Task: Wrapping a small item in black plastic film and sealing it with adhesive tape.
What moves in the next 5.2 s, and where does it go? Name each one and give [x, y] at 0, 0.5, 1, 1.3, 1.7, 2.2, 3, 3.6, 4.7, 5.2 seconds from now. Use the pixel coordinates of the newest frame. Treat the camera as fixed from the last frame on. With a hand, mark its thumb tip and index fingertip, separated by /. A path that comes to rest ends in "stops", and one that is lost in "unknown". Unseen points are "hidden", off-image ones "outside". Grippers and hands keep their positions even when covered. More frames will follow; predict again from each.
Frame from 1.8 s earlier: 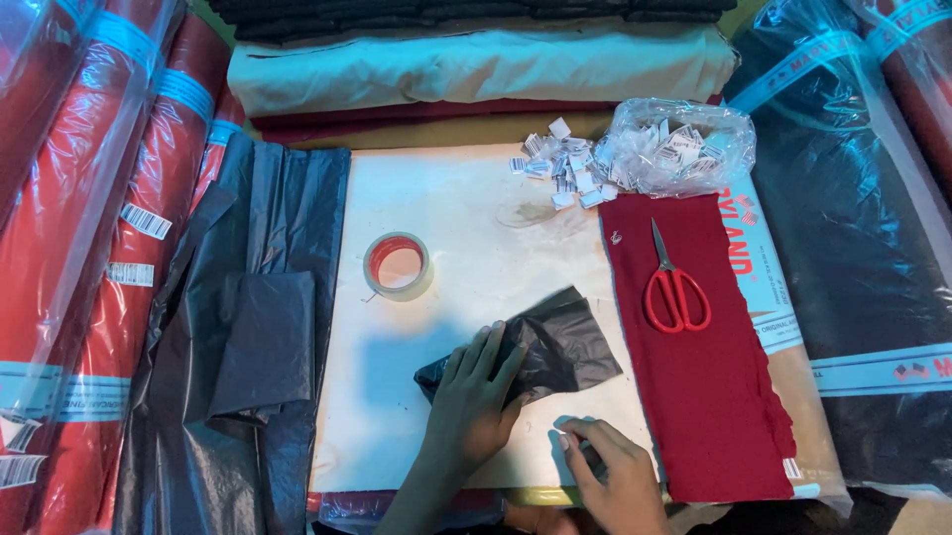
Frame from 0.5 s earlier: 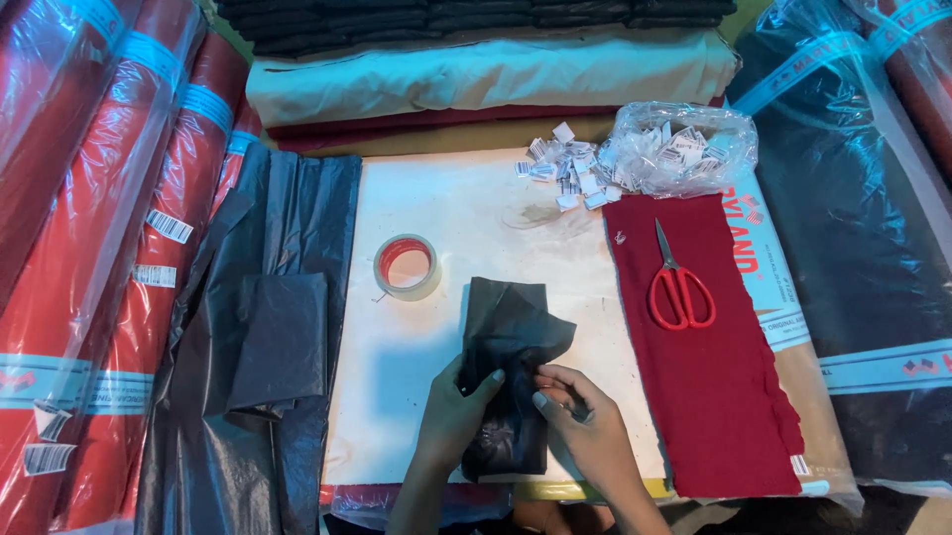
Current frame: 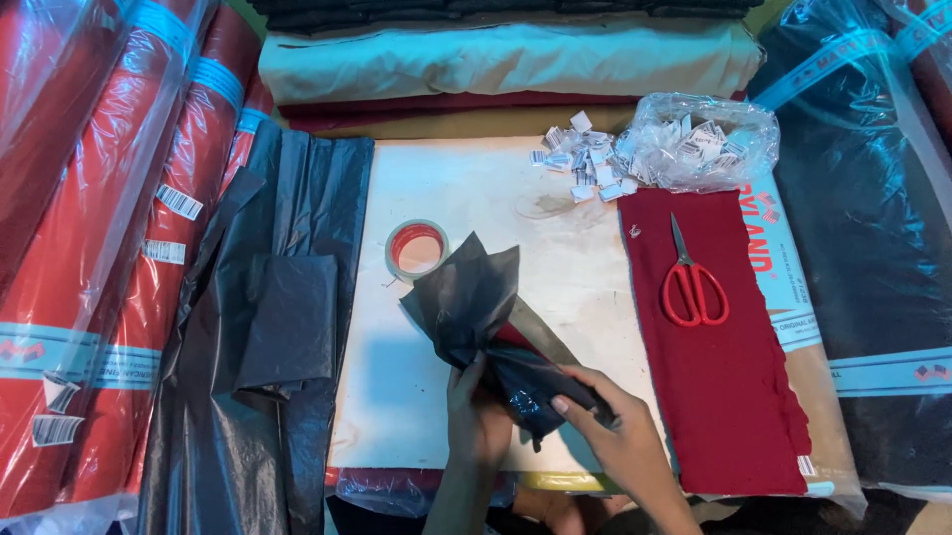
black plastic-wrapped package: [497, 345] [495, 357] [501, 370] [509, 367] [498, 372] [502, 377] [506, 375] [511, 374] [509, 383] [498, 370]
left hand: [481, 363]/[482, 333] [478, 360]/[459, 340] [459, 358]/[434, 348] [428, 341]/[408, 316] [558, 355]/[547, 350] [562, 349]/[543, 353] [551, 344]/[546, 348] [510, 340]/[514, 345] [475, 346]/[486, 349] [569, 432]/[568, 365]
right hand: [560, 401]/[553, 371] [585, 370]/[570, 364] [583, 368]/[578, 372] [580, 362]/[576, 361] [582, 373]/[574, 359] [589, 362]/[582, 360] [590, 363]/[585, 359] [595, 364]/[586, 356] [602, 375]/[592, 363] [609, 378]/[596, 365]

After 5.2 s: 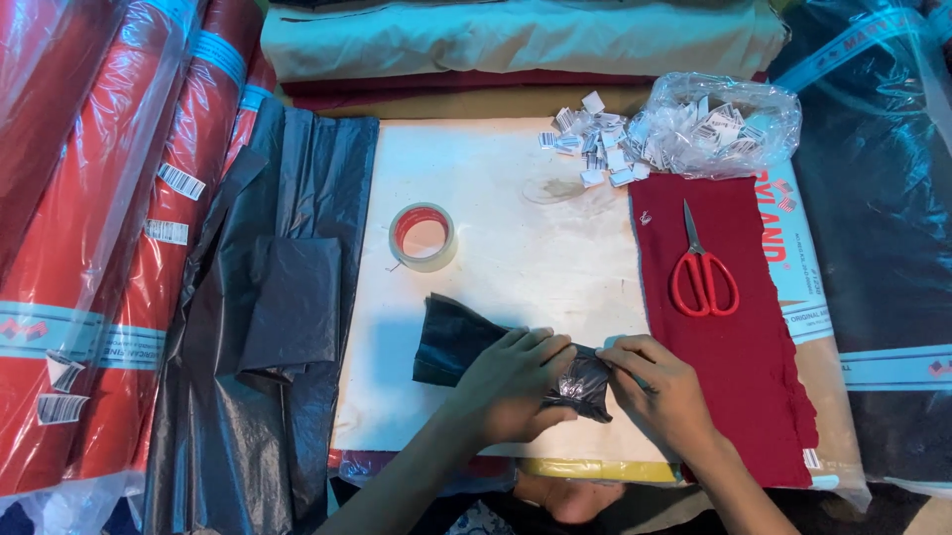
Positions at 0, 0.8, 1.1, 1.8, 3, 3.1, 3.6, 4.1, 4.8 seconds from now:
black plastic-wrapped package: [503, 357] [506, 365] [510, 369] [500, 370] [512, 373] stops
roll of clear tape: [424, 236] [424, 236] [424, 236] [427, 240] [563, 310] [564, 309] [565, 303] [567, 293] [573, 286]
left hand: [573, 420]/[574, 353] [548, 412]/[568, 362] [550, 412]/[567, 365] [554, 406]/[556, 380] [566, 404]/[563, 372] [557, 373]/[557, 360] [571, 322]/[570, 281] [560, 335]/[566, 300] [566, 327]/[567, 323]
right hand: [615, 367]/[602, 354] [634, 362]/[628, 345] [620, 361]/[614, 356] [441, 274]/[430, 254] [585, 348]/[580, 331] [583, 349]/[578, 331] [582, 341]/[576, 333] [588, 307]/[579, 303] [594, 304]/[580, 282]

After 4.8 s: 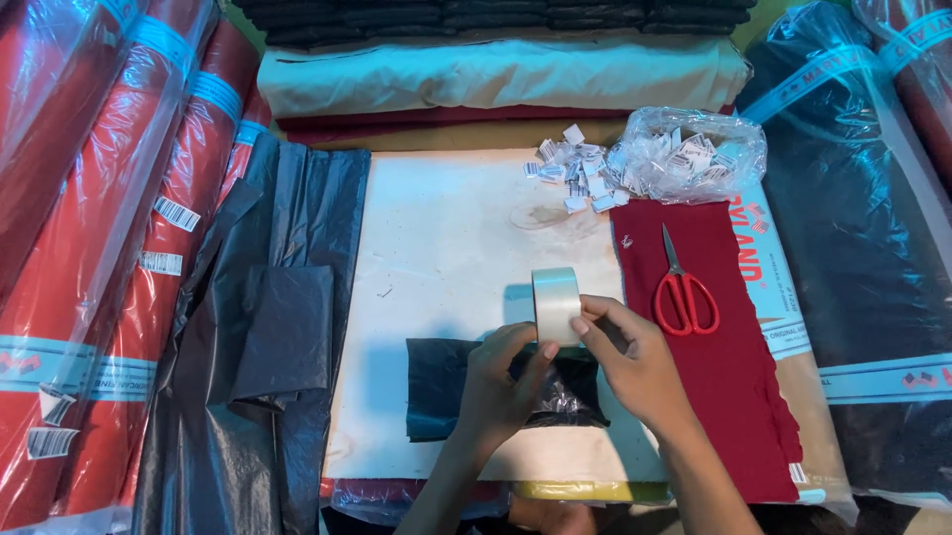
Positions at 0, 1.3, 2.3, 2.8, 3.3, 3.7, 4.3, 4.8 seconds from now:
roll of clear tape: [556, 306] [561, 331] [549, 353] [544, 341] [549, 343] [557, 352] [557, 362] [548, 359]
left hand: [551, 346]/[552, 341] [557, 366]/[556, 347] [541, 356]/[552, 352] [545, 371]/[546, 374] [543, 383]/[548, 377] [550, 366]/[559, 356] [548, 372]/[550, 378] [546, 383]/[550, 370]
right hand: [577, 323]/[564, 302] [586, 338]/[583, 314] [576, 373]/[581, 358] [577, 367]/[562, 357] [581, 382]/[556, 356] [582, 354]/[565, 351] [570, 399]/[561, 349] [564, 391]/[615, 317]

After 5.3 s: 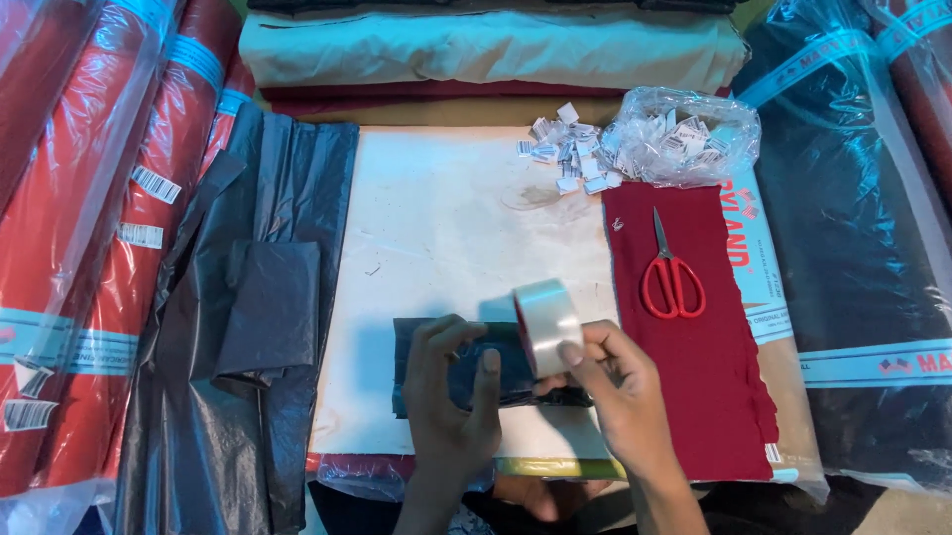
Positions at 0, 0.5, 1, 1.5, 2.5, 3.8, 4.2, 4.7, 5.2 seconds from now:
roll of clear tape: [547, 327] [533, 337] [540, 346] [537, 347] [504, 324] [501, 315] [503, 308] [519, 294] [527, 282]
left hand: [487, 353]/[483, 329] [547, 380]/[547, 356] [548, 384]/[554, 367] [552, 392]/[556, 367] [534, 370]/[531, 344] [519, 356]/[516, 321] [512, 337]/[491, 286] [514, 306]/[513, 261] [534, 273]/[525, 247]
right hand: [564, 347]/[555, 349] [566, 365]/[555, 374] [572, 385]/[549, 372] [576, 379]/[554, 379] [555, 356]/[551, 342] [544, 350]/[538, 334] [551, 342]/[539, 333] [549, 295]/[533, 293] [546, 247]/[541, 244]

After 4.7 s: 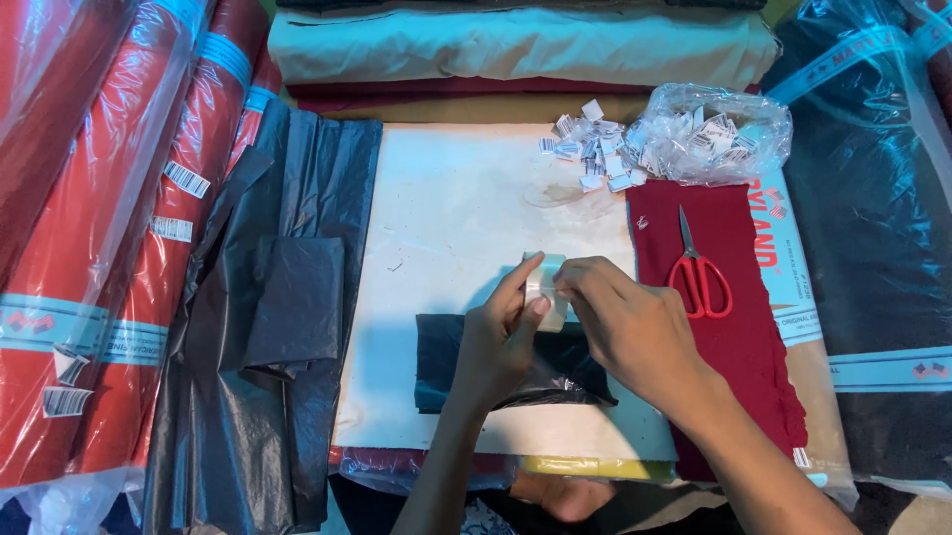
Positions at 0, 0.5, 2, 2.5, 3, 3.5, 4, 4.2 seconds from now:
red-handled scissors: [693, 266] [693, 266] [672, 272] [622, 275] [616, 266] [622, 265] [668, 258] [695, 275]
left hand: [539, 303]/[537, 259] [557, 271]/[548, 245] [554, 267]/[559, 236] [556, 274]/[560, 244] [553, 278]/[559, 248] [552, 276]/[560, 242] [553, 276]/[546, 223] [552, 274]/[543, 229]
right hand: [575, 293]/[560, 291] [570, 245]/[565, 242] [678, 301]/[673, 258] [629, 302]/[606, 245] [627, 288]/[603, 246] [617, 297]/[611, 251] [660, 281]/[667, 251] [688, 294]/[701, 269]

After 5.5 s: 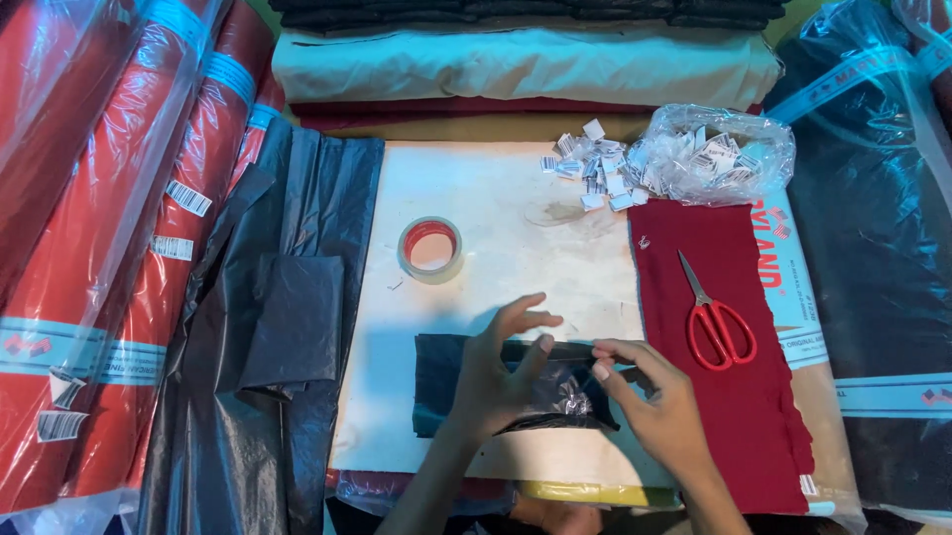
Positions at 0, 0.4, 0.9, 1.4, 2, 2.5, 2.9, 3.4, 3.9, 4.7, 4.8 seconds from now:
cut strip of clear tape: [580, 336] [588, 367] [610, 381] [618, 338] [618, 329] [611, 332] [617, 341] [618, 348] [619, 346] [622, 331] [604, 350]
left hand: [552, 343]/[544, 300] [578, 383]/[568, 342] [579, 372]/[575, 357] [573, 356]/[574, 339] [575, 351]/[573, 354] [582, 359]/[585, 363] [587, 370]/[578, 378] [578, 391]/[583, 377] [571, 392]/[586, 374] [588, 441]/[593, 376] [588, 439]/[591, 376]
right hand: [599, 367]/[594, 348] [598, 376]/[590, 369] [634, 380]/[626, 380] [613, 370]/[627, 333] [607, 369]/[620, 328] [598, 373]/[616, 334] [608, 379]/[627, 340] [619, 387]/[628, 346] [622, 381]/[632, 345] [645, 342]/[637, 331] [617, 345]/[606, 354]

